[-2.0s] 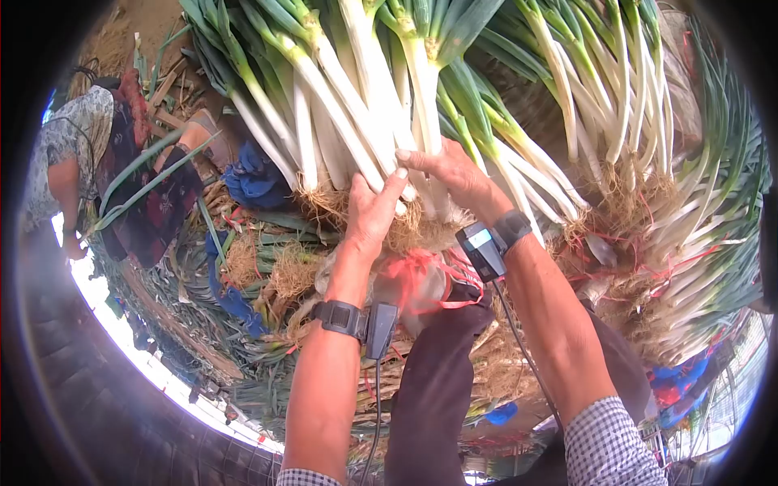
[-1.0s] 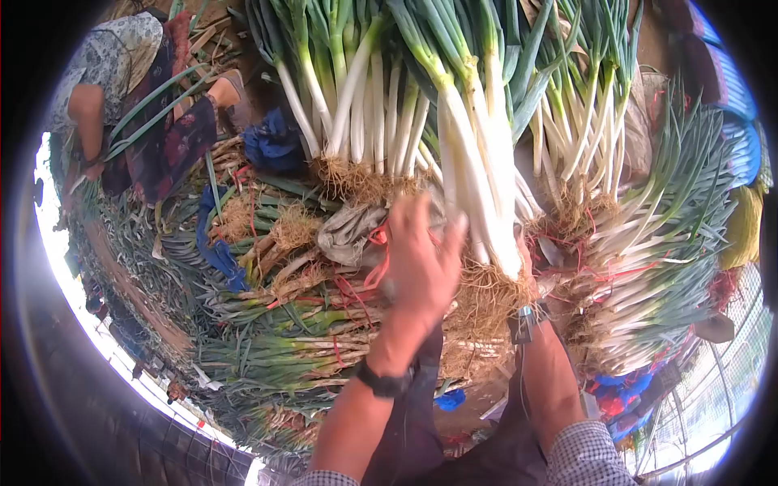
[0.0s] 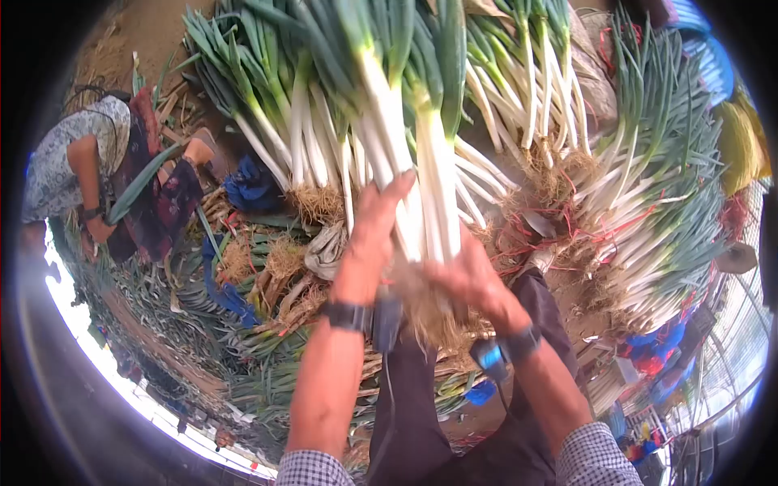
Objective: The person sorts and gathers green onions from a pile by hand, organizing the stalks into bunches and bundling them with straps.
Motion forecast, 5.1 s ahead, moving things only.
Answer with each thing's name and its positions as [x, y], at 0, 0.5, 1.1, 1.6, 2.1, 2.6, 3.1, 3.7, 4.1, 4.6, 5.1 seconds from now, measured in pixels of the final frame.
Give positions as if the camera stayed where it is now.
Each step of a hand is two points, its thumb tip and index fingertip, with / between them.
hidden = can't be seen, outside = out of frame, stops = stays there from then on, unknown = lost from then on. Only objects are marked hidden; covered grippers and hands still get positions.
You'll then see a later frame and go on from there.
large bunch of green onions: [399, 115] [392, 215] [653, 263] [700, 285] hidden hidden hidden hidden hidden hidden hidden
small bunch of green onions: hidden hidden hidden hidden [385, 161] [385, 161] [385, 161] [380, 161] [363, 169] [368, 170] [371, 170]
few loose green onions: hidden hidden hidden hidden hidden hidden [432, 145] [432, 145] [443, 149] [451, 153] [451, 153]
left hand: [412, 179]/[416, 177] [429, 361]/[445, 322] [635, 365]/[620, 325] [677, 344]/[673, 315] [403, 243]/[397, 243] [381, 194]/[353, 190] [408, 213]/[401, 202] [421, 190]/[424, 194] [421, 191]/[426, 194] [423, 199]/[428, 203] [440, 231]/[447, 237]
right hand: [422, 268]/[429, 229] [491, 446]/[525, 405] [588, 418]/[620, 384] [639, 354]/[644, 346] [573, 322]/[572, 316] [451, 206]/[466, 189] [484, 202]/[483, 190] [445, 219]/[446, 212] [487, 179]/[489, 177] [450, 221]/[446, 225] [446, 254]/[434, 247]

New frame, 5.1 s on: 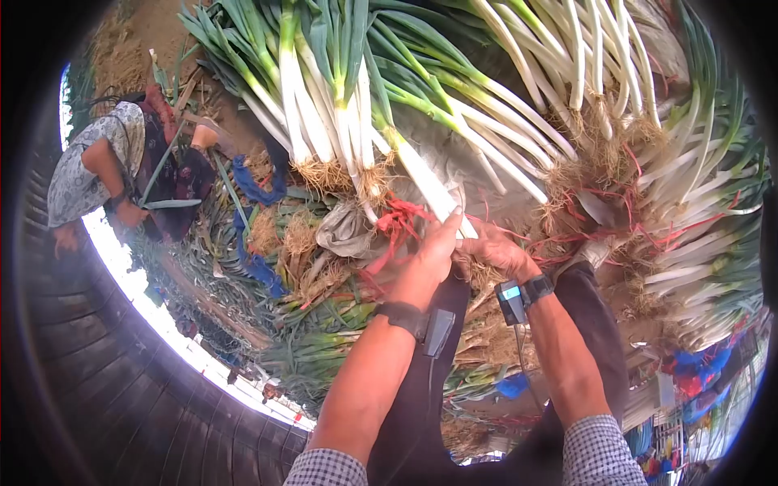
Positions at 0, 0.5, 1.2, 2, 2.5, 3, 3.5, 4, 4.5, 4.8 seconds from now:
small bunch of green onions: [391, 136] [456, 208] [534, 314] hidden hidden hidden hidden hidden hidden hidden
handful of thick green onions: hidden hidden hidden hidden [360, 100] [365, 104] [336, 74] [349, 62] [362, 52] [371, 51]
left hand: [459, 213]/[470, 221] [480, 279]/[512, 286] [607, 276]/[639, 266] [591, 329]/[575, 316] [372, 226]/[370, 222] [389, 194]/[388, 191] [463, 201]/[463, 190] [336, 149]/[327, 153] [346, 143]/[332, 147] [364, 154]/[360, 160]
right hand: [457, 247]/[447, 234] [535, 383]/[522, 362] [592, 447]/[604, 434] [628, 393]/[630, 386] [572, 317]/[570, 306] [388, 152]/[402, 155] [484, 151]/[488, 137] [381, 167]/[396, 170] [411, 155]/[416, 158] [421, 162]/[423, 162]

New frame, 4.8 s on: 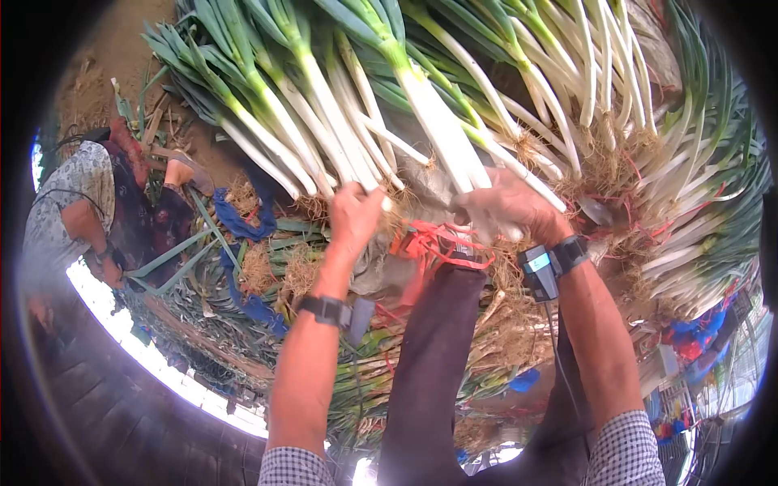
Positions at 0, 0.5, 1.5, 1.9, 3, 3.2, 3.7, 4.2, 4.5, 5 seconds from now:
handful of thick green onions: [411, 75] [487, 129] hidden [741, 311] hidden hidden hidden hidden hidden hidden
green onion leaf: hidden hidden hidden hidden [692, 286] [582, 387] [673, 349] hidden hidden hidden
left hand: [382, 187]/[375, 193] [496, 284]/[491, 274] unknown
right hand: [463, 200]/[457, 197] [529, 285]/[511, 264] [657, 407]/[661, 396] [691, 338]/[692, 338] [680, 315]/[678, 309] [592, 383]/[590, 378] [666, 380]/[664, 375] [596, 403]/[591, 398] [648, 332]/[642, 326] [443, 173]/[447, 160]

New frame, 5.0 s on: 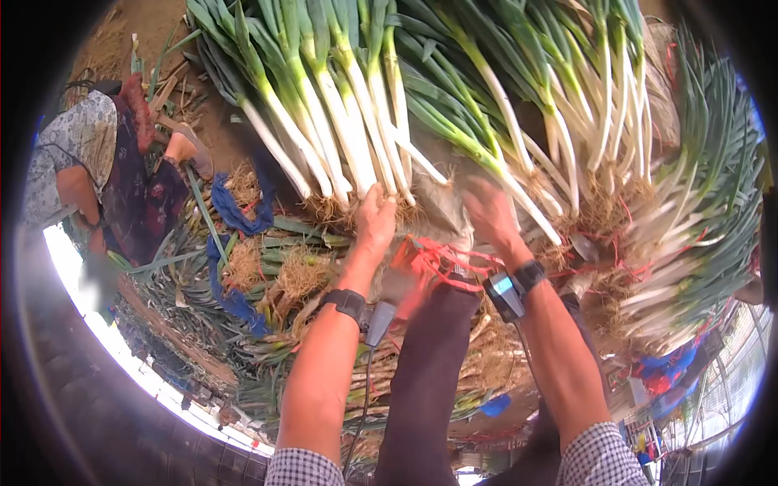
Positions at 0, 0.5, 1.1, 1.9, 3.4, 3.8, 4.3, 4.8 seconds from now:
handful of slender green onions: [371, 79] [390, 82] [435, 130] [627, 331] hidden hidden hidden hidden
handful of thin green onions: hidden hidden hidden [164, 125] [226, 166] [174, 155] [511, 97] [511, 97]
bunch of thick green onions: hidden hidden hidden hidden hidden hidden [338, 94] [356, 95]
left hand: [391, 197]/[381, 186] [412, 189]/[423, 178] [418, 242]/[416, 236] [569, 302]/[621, 294] [253, 271]/[278, 254] [241, 311]/[260, 249] [472, 278]/[455, 257] [386, 174]/[367, 173]
right hand: [466, 195]/[468, 184] [395, 175]/[412, 172] [479, 256]/[475, 254] [547, 453]/[555, 424] [458, 299]/[455, 289] [507, 345]/[503, 342] [515, 351]/[510, 345] [523, 337]/[518, 331]

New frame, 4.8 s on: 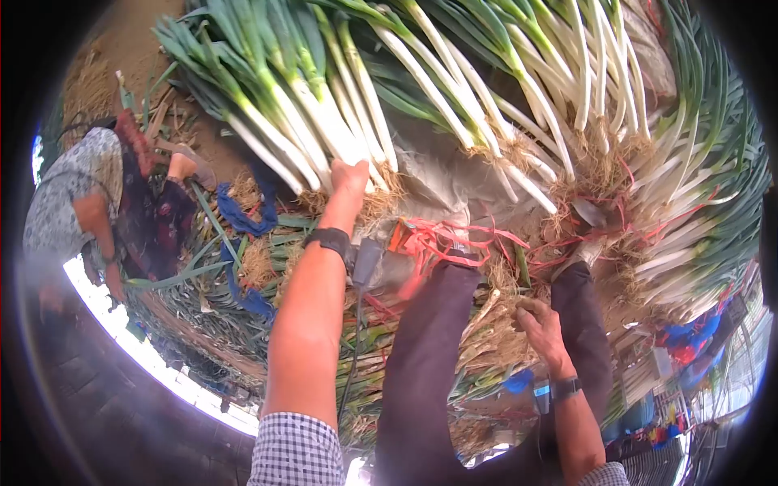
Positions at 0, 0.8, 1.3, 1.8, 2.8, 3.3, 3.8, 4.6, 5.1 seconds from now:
bunch of thick green onions: [310, 97] [420, 105] [471, 98] [511, 99] [673, 139] [565, 133] hidden hidden hidden
left hand: [366, 162]/[350, 163] [492, 215]/[493, 214] [397, 162]/[406, 163] [374, 141]/[368, 137] [361, 145]/[368, 151] [486, 226]/[480, 222] [524, 278]/[563, 262] [739, 333]/[731, 317] [541, 279]/[530, 272]
right hand: [520, 311]/[517, 305] [542, 256]/[512, 255] [561, 240]/[535, 219] [570, 228]/[540, 213] [562, 257]/[537, 232] [524, 278]/[503, 241] [621, 449]/[589, 429] [637, 434]/[636, 417] [635, 375]/[633, 369]

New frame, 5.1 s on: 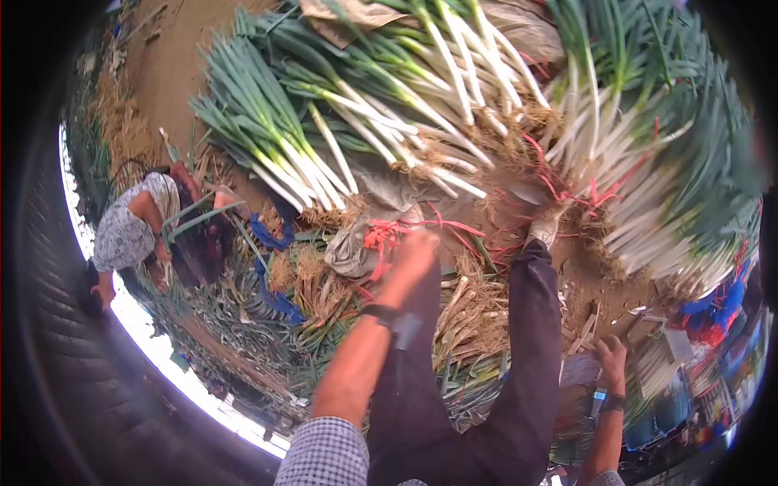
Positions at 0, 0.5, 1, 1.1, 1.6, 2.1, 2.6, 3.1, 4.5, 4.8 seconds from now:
pair of green onions: hidden [259, 165] [258, 158] [253, 159] [309, 123] [332, 127] stops
handful of long green onions: hidden hidden hidden hidden [294, 142] [308, 132] [303, 140] [310, 147] [328, 160] [310, 159]
left hand: [436, 237]/[434, 236] [305, 211]/[301, 214] [302, 185]/[301, 188] [295, 187]/[294, 186] [357, 163]/[335, 155] [342, 183]/[340, 185] [336, 188]/[335, 185] [368, 202]/[354, 199] [375, 223]/[382, 217] [317, 192]/[317, 197]
right hand: [602, 340]/[602, 336] [485, 282]/[492, 273] [439, 274]/[445, 266] [440, 277]/[446, 269] [421, 271]/[427, 266] [428, 264]/[435, 260] [430, 256]/[435, 253] [358, 201]/[370, 200] [369, 221]/[376, 202] [375, 217]/[373, 208]

